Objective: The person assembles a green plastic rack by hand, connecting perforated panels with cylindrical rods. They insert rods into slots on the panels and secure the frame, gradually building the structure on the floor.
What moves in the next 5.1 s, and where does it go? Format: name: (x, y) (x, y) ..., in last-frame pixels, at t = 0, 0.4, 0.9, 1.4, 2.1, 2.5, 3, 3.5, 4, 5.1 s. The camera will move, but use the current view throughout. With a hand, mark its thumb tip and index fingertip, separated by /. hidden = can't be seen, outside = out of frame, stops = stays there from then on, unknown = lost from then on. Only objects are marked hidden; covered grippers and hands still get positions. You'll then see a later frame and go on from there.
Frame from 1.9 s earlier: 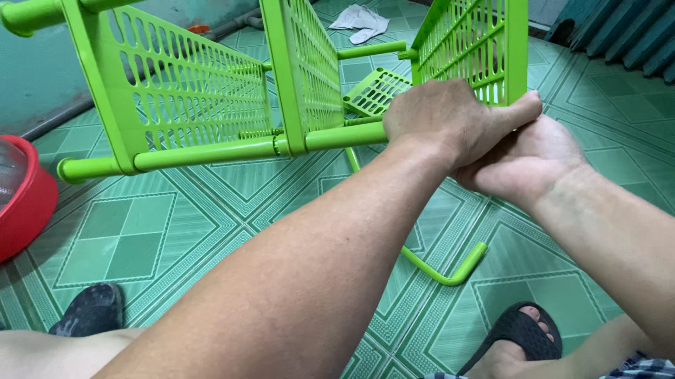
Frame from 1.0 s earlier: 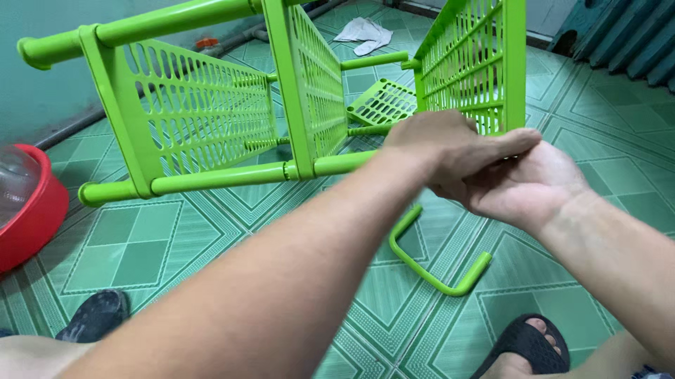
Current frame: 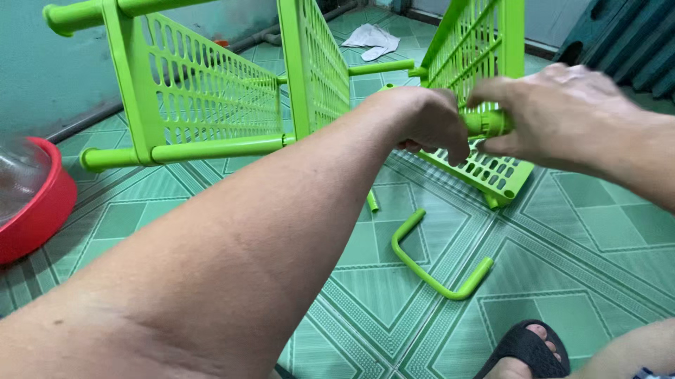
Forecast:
green plastic three-shelf rack: (308, 68) (308, 73) (306, 76) (308, 66) (302, 72) (305, 80) (300, 114) (298, 118) (302, 124) (315, 172)
left hand: (449, 164)/(431, 154) (455, 133)/(443, 129) (457, 141)/(446, 129) (453, 159)/(440, 150) (452, 137)/(446, 129) (445, 173)/(427, 158) (438, 216)/(419, 209) (437, 205)/(438, 193) (438, 229)/(433, 195) (421, 289)/(401, 274)
right hand: (486, 153)/(482, 96) (488, 138)/(486, 108) (487, 143)/(486, 111) (485, 144)/(484, 111) (485, 122)/(487, 73) (457, 87)/(473, 55) (447, 144)/(458, 117) (445, 156)/(449, 123) (443, 173)/(450, 140) (430, 221)/(427, 197)

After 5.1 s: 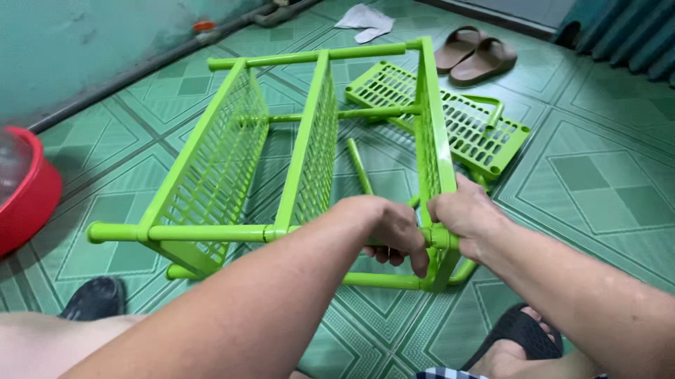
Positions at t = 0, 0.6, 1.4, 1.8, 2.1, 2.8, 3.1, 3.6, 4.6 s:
left hand: (422, 276)/(402, 261) (432, 237)/(425, 230) (431, 258)/(417, 252) (432, 269)/(424, 257) (439, 249)/(428, 246) (443, 253)/(431, 244) (437, 251)/(427, 243) (450, 261)/(438, 250) (440, 247)/(436, 227)
right hand: (432, 208)/(428, 183) (445, 192)/(436, 155) (449, 197)/(440, 164) (454, 198)/(443, 161) (453, 200)/(444, 163) (442, 210)/(434, 174) (442, 207)/(433, 171) (449, 201)/(440, 156) (440, 200)/(431, 165)

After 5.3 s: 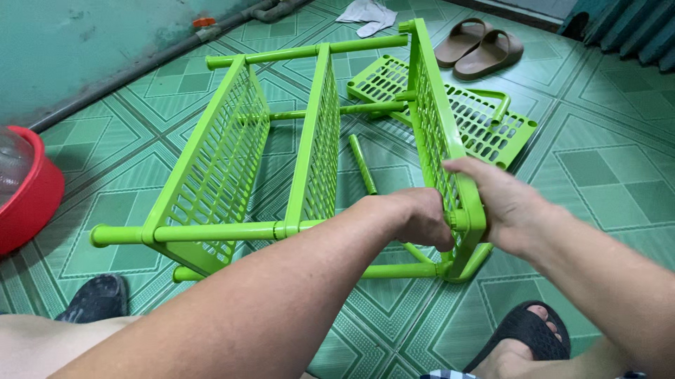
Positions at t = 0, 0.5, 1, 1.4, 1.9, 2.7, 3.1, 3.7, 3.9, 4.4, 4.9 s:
green plastic three-shelf rack: (314, 149) (310, 142) (319, 153) (326, 158) (321, 158) (328, 118) (324, 109) (318, 81) (320, 72) (296, 83) (282, 89)
left hand: (444, 250)/(434, 233) (430, 232)/(427, 219) (433, 266)/(421, 248) (331, 160)/(321, 168) (327, 157)/(321, 160) (325, 161)/(320, 149) (330, 158)/(326, 148) (328, 69)/(327, 70) (322, 57)/(322, 59) (307, 91)/(300, 97) (306, 107)/(292, 116)
right hand: (448, 169)/(442, 170) (438, 181)/(434, 172) (436, 179)/(447, 161) (445, 223)/(434, 198) (439, 214)/(428, 189) (446, 173)/(449, 178) (461, 170)/(461, 153) (464, 214)/(467, 178) (480, 176)/(472, 160) (505, 54)/(459, 80) (481, 87)/(448, 101)

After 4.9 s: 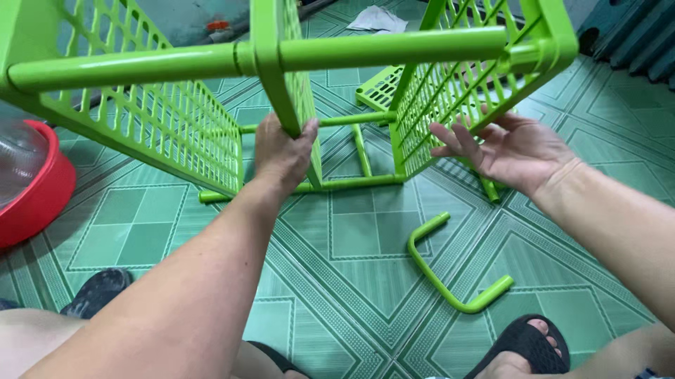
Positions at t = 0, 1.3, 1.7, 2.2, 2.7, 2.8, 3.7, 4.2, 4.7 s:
green plastic three-shelf rack: (293, 100) (281, 96) (274, 71) (283, 120) (283, 132) (284, 132) (279, 123) (287, 114) (300, 133)
left hand: (316, 118)/(302, 125) (332, 195)/(327, 201) (486, 157)/(479, 166) (442, 212)/(421, 193) (441, 229)/(422, 214) (440, 230)/(423, 215) (436, 215)/(417, 198) (442, 179)/(418, 167) (490, 31)/outside
right hand: (488, 104)/(454, 116) (467, 132)/(463, 122) (447, 77)/(438, 75) (468, 152)/(469, 140) (474, 165)/(477, 150) (478, 167)/(477, 151) (501, 158)/(464, 138) (472, 30)/(478, 8) (473, 32)/(480, 5)

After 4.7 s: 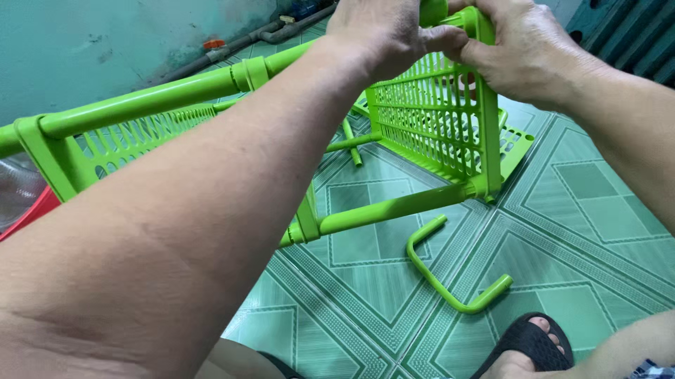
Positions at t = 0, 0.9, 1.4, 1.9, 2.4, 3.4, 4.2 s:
green plastic three-shelf rack: (290, 142) (288, 166) (301, 180) (297, 180) (295, 183) (291, 178) (288, 182)
left hand: (461, 41)/(430, 1) (462, 114)/(435, 92) (460, 190)/(426, 207) (459, 165)/(421, 206) (474, 158)/(419, 181) (407, 178)/(408, 175) (404, 187)/(400, 181)
right hand: (445, 43)/(451, 18) (454, 111)/(451, 66) (464, 186)/(455, 158) (468, 178)/(461, 160) (473, 167)/(460, 142) (461, 174)/(452, 158) (434, 229)/(439, 214)

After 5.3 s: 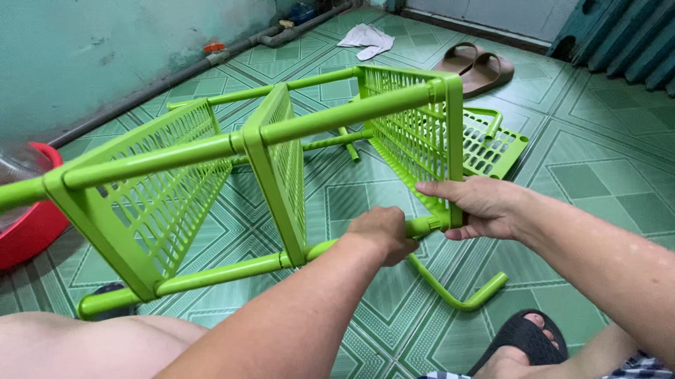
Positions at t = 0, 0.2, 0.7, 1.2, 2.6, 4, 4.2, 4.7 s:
green plastic three-shelf rack: (280, 174) (276, 164) (269, 123) (267, 120) (264, 122) (270, 116) (271, 125) (267, 127)
left hand: (415, 248)/(398, 236) (407, 229)/(393, 218) (394, 185)/(389, 178) (405, 200)/(384, 199) (337, 193)/(352, 162) (385, 183)/(375, 173) (443, 183)/(424, 162) (481, 162)/(413, 186)
right hand: (420, 186)/(425, 199) (418, 180)/(430, 197) (427, 144)/(437, 169) (426, 149)/(434, 171) (427, 153)/(437, 168) (480, 117)/(439, 143) (439, 136)/(408, 142) (441, 140)/(410, 138)

